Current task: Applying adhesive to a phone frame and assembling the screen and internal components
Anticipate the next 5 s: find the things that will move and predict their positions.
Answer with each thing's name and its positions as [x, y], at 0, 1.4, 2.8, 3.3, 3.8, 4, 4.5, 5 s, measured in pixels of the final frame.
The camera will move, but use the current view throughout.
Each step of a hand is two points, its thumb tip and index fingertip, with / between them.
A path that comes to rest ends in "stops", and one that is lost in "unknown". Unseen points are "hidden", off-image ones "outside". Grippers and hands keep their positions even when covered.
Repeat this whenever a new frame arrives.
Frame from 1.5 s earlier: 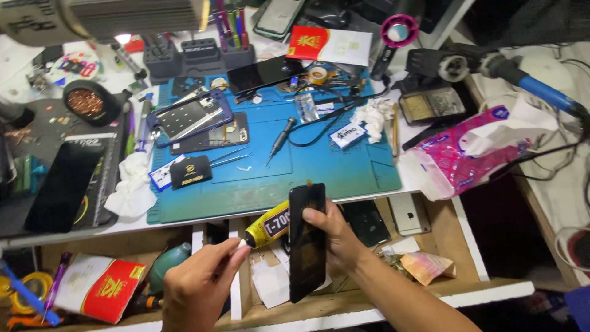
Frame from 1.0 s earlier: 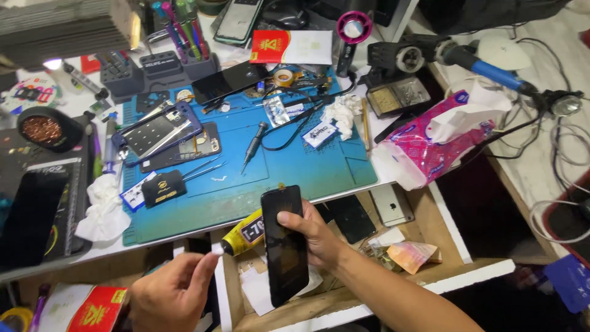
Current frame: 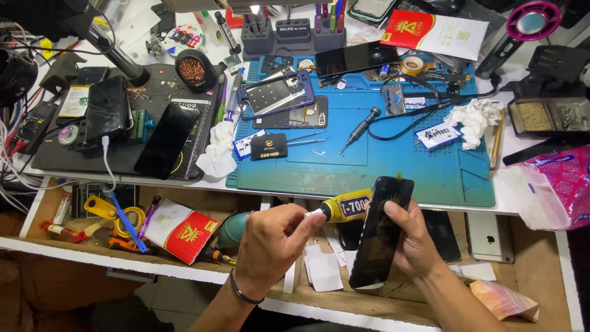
yellow T-7000 glue tube: [348, 206] [350, 206] [353, 203] [345, 210] [338, 215] [290, 185] [214, 141] [212, 144]
phone with black screen and exposed battery: [381, 232] [381, 232] [380, 232] [383, 233] [379, 238] [377, 245] [387, 230] [402, 225]
left hand: [323, 219]/[310, 224] [315, 217]/[316, 205] [318, 228]/[311, 202] [307, 221]/[306, 217] [314, 225]/[317, 208] [265, 201]/[265, 182] [221, 172]/[201, 161] [248, 172]/[244, 160]
right hand: [387, 205]/[378, 196] [388, 205]/[380, 196] [386, 208]/[379, 196] [386, 207]/[379, 192] [381, 213]/[370, 205] [379, 213]/[376, 222] [394, 198]/[390, 200] [417, 186]/[410, 190]

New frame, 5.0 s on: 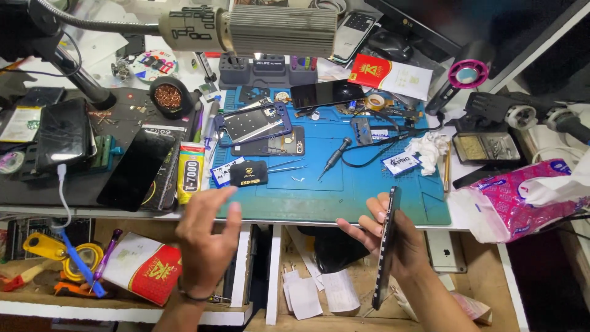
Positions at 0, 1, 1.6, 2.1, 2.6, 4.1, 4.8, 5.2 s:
phone with black screen and exposed battery: [385, 247] [367, 233] [363, 228] [361, 225] [376, 239] [366, 235] [363, 246] [368, 248]
left hand: [236, 203]/[232, 191] [350, 233]/[345, 213] [348, 252]/[342, 229] [346, 249]/[329, 203] [346, 260]/[333, 231] [348, 242]/[365, 227] [372, 225]/[372, 224] [355, 237]/[381, 230]
right hand: [397, 212]/[390, 214] [377, 204]/[373, 210] [369, 206]/[363, 202] [372, 208]/[367, 198] [393, 227]/[392, 229] [389, 231]/[385, 224] [387, 227]/[384, 226] [393, 228]/[389, 227]

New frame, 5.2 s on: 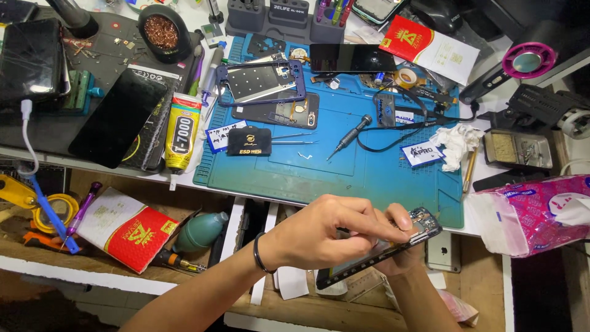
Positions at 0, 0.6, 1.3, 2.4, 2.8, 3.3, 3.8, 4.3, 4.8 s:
phone with black screen and exposed battery: [380, 251] [378, 250] [378, 249] [370, 249] [371, 252] [375, 252] [376, 248] [358, 259] [399, 210]
left hand: [370, 239]/[404, 239] [382, 246]/[403, 237] [395, 248]/[406, 231] [388, 251]/[397, 233] [389, 255]/[390, 235] [393, 252]/[397, 234] [301, 189]/[369, 202] [349, 238]/[371, 180] [316, 245]/[320, 232]
right hand: [408, 229]/[404, 228] [405, 226]/[402, 226] [410, 226]/[404, 222] [406, 227]/[399, 224] [403, 227]/[397, 224] [405, 228]/[397, 225] [407, 227]/[402, 228] [385, 237]/[378, 237] [415, 222]/[422, 209]

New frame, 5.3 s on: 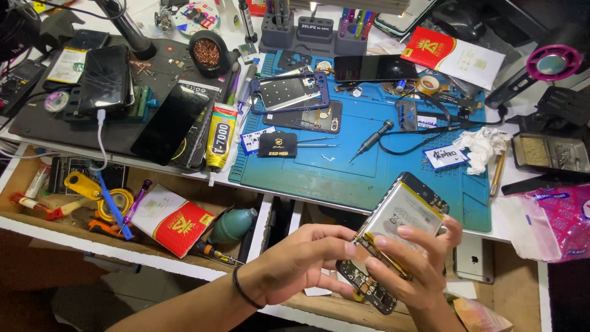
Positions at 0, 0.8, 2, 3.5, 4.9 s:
phone with black screen and exposed battery: [395, 242] [365, 197] [396, 187] [398, 202] [398, 206]
left hand: [355, 249]/[368, 246] [342, 223]/[352, 215] [370, 213]/[381, 211] [380, 224]/[388, 193] [378, 228]/[387, 196]
right hand: [369, 248]/[370, 264] [396, 225]/[426, 172] [381, 211]/[427, 159] [395, 238]/[408, 190] [393, 245]/[407, 198]

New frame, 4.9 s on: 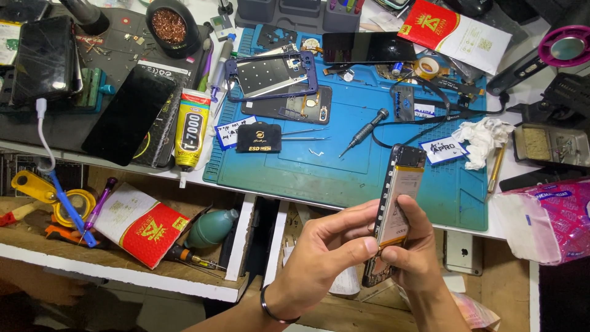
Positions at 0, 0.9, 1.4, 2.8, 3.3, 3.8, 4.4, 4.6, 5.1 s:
left hand: [374, 245]/[383, 204] [372, 249]/[382, 211] [371, 249]/[382, 212] [371, 255]/[379, 222] [372, 255]/[381, 218] [378, 261]/[388, 211] stops
right hand: [388, 254]/[403, 201] [384, 256]/[400, 206] [384, 258]/[397, 207] [382, 261]/[393, 211] [386, 261]/[394, 209] [395, 254]/[400, 198] [392, 257]/[397, 203] stops

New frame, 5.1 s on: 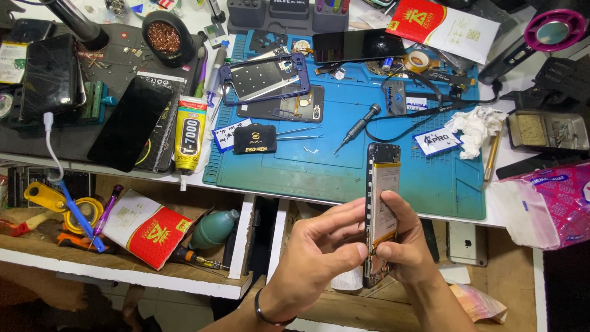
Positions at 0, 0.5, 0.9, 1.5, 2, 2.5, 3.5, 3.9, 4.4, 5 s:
right hand: [380, 249]/[384, 196] [380, 251]/[385, 198] [379, 251]/[385, 198] [379, 250]/[384, 196] [380, 248]/[382, 193] [381, 248]/[383, 194] [379, 250]/[385, 198] [379, 246]/[384, 198] [381, 245]/[382, 195] [371, 240]/[377, 191]

